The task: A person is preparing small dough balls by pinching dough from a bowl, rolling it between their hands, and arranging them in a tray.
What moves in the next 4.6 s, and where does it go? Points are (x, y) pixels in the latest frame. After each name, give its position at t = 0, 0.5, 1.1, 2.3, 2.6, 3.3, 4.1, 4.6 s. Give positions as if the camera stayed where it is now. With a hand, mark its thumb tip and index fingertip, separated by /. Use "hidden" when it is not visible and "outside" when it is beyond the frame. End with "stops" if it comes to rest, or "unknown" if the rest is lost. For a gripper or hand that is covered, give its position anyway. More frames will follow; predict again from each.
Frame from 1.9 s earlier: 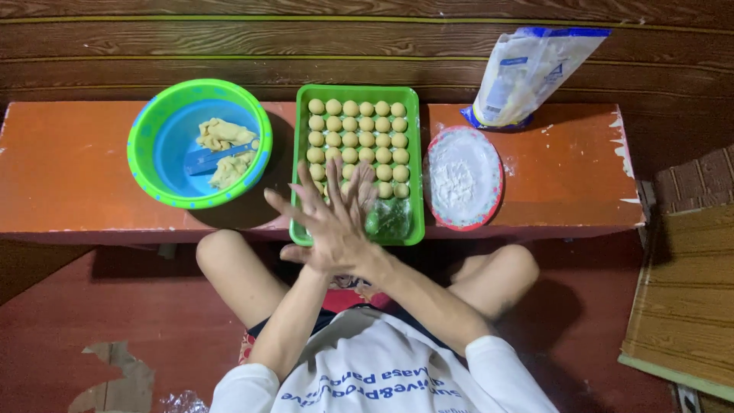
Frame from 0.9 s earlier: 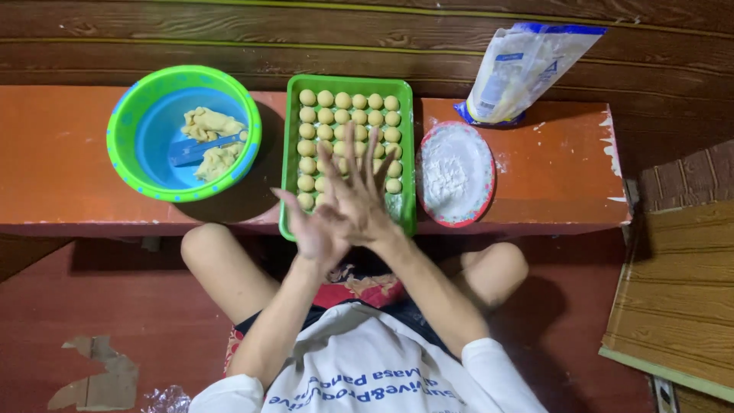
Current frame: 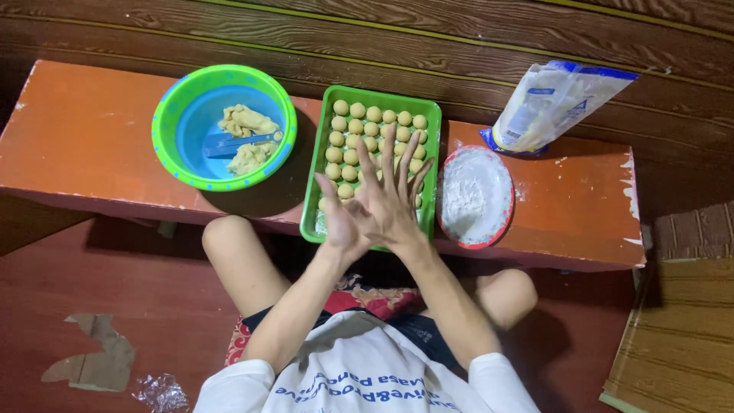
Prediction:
left hand: (313, 173)/(381, 155) (381, 195)/(392, 166) (305, 184)/(341, 147) (352, 201)/(347, 184) (349, 201)/(345, 187) stops
right hand: (335, 213)/(347, 148) (308, 245)/(316, 180) (315, 236)/(322, 177) (386, 226)/(383, 219) (388, 227)/(394, 196) (384, 230)/(388, 188) (393, 227)/(399, 205) (384, 235)/(384, 197)

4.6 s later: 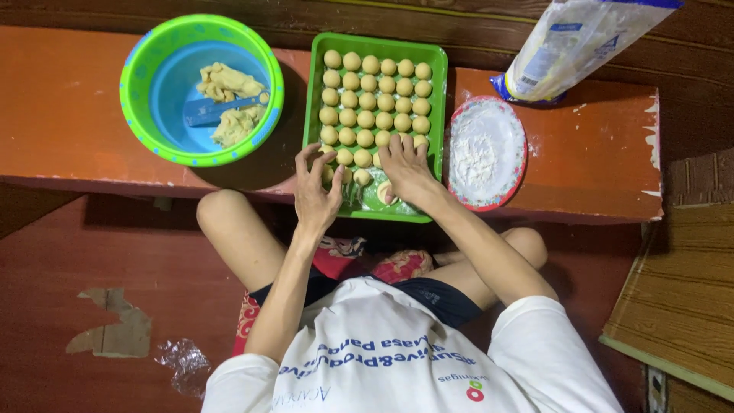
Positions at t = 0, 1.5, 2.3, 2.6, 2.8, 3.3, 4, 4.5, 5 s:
right hand: (387, 201)/(385, 159) (386, 189)/(394, 153) (382, 202)/(384, 176) (376, 208)/(384, 169) (370, 201)/(382, 164) (391, 194)/(395, 180) (395, 196)/(394, 185) (396, 200)/(409, 159) (385, 205)/(392, 159)

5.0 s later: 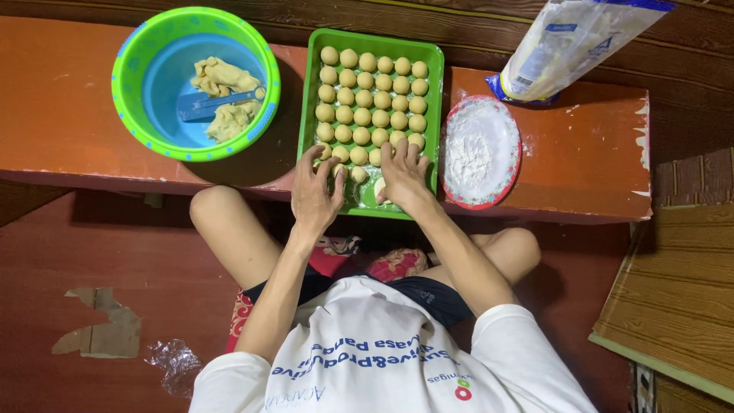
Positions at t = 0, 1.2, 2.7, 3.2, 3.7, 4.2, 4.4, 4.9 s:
small piece of pale dough: (384, 190) (385, 190) (384, 191) (382, 178) (370, 153) (370, 148) (367, 151) (364, 152)
left hand: (342, 169)/(336, 161) (345, 168)/(338, 161) (345, 172)/(339, 164) (382, 183)/(381, 164) (371, 159)/(369, 153) (363, 156)/(365, 146) stops
right hand: (379, 200)/(387, 154) (396, 190)/(414, 147) (381, 201)/(394, 173) (386, 175)/(386, 163) (376, 156)/(377, 143) (371, 159)/(374, 142) (369, 155)/(374, 141) (369, 153)/(370, 147)

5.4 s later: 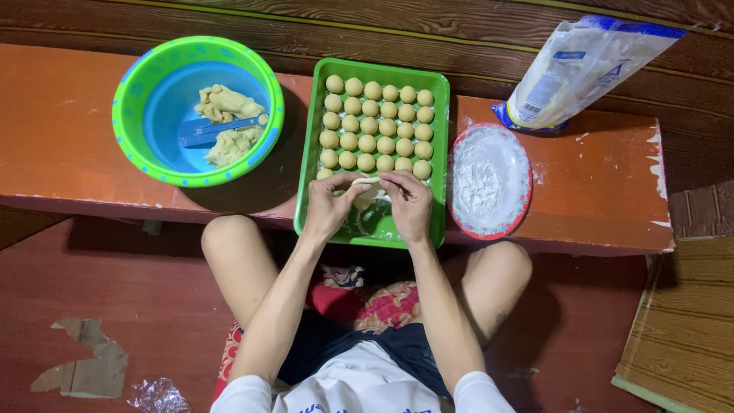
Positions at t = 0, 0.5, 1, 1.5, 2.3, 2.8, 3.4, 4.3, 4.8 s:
right hand: (378, 182)/(378, 175) (373, 184)/(375, 172) (371, 189)/(372, 172) (374, 188)/(375, 176) (374, 185)/(380, 168) (376, 187)/(387, 161) (376, 185)/(387, 163) (376, 188)/(380, 166) (373, 190)/(371, 173)

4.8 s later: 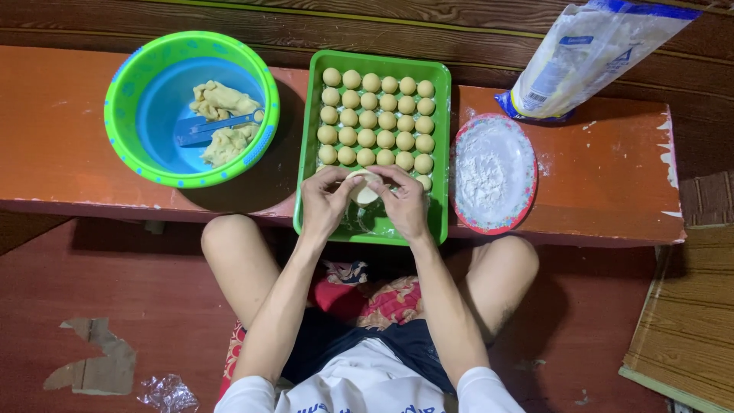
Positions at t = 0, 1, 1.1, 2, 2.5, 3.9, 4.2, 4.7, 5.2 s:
right hand: (368, 183)/(366, 166) (365, 187)/(366, 166) (369, 183)/(367, 169) (370, 187)/(379, 159) (374, 183)/(386, 165) (373, 181)/(380, 164) (368, 186)/(379, 163) (374, 179)/(384, 158) (365, 185)/(373, 167)

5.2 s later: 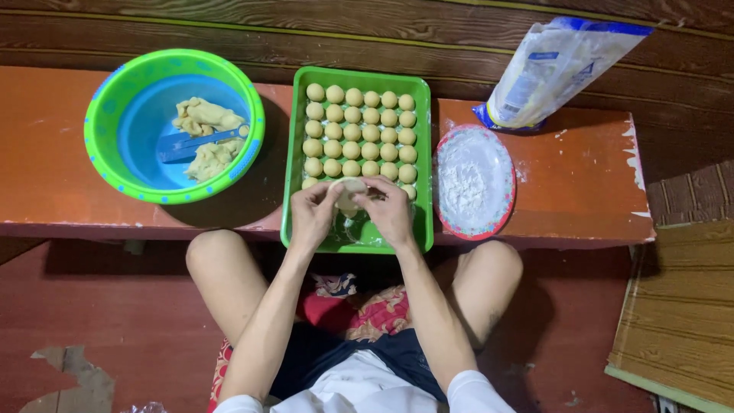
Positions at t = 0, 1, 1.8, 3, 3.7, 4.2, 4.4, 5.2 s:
left hand: (341, 188)/(345, 186) (339, 190)/(341, 190) (344, 196)/(344, 191) (350, 201)/(349, 195) (348, 198)/(346, 192) (339, 200)/(345, 190) (346, 200)/(350, 193) (340, 191)/(339, 204)

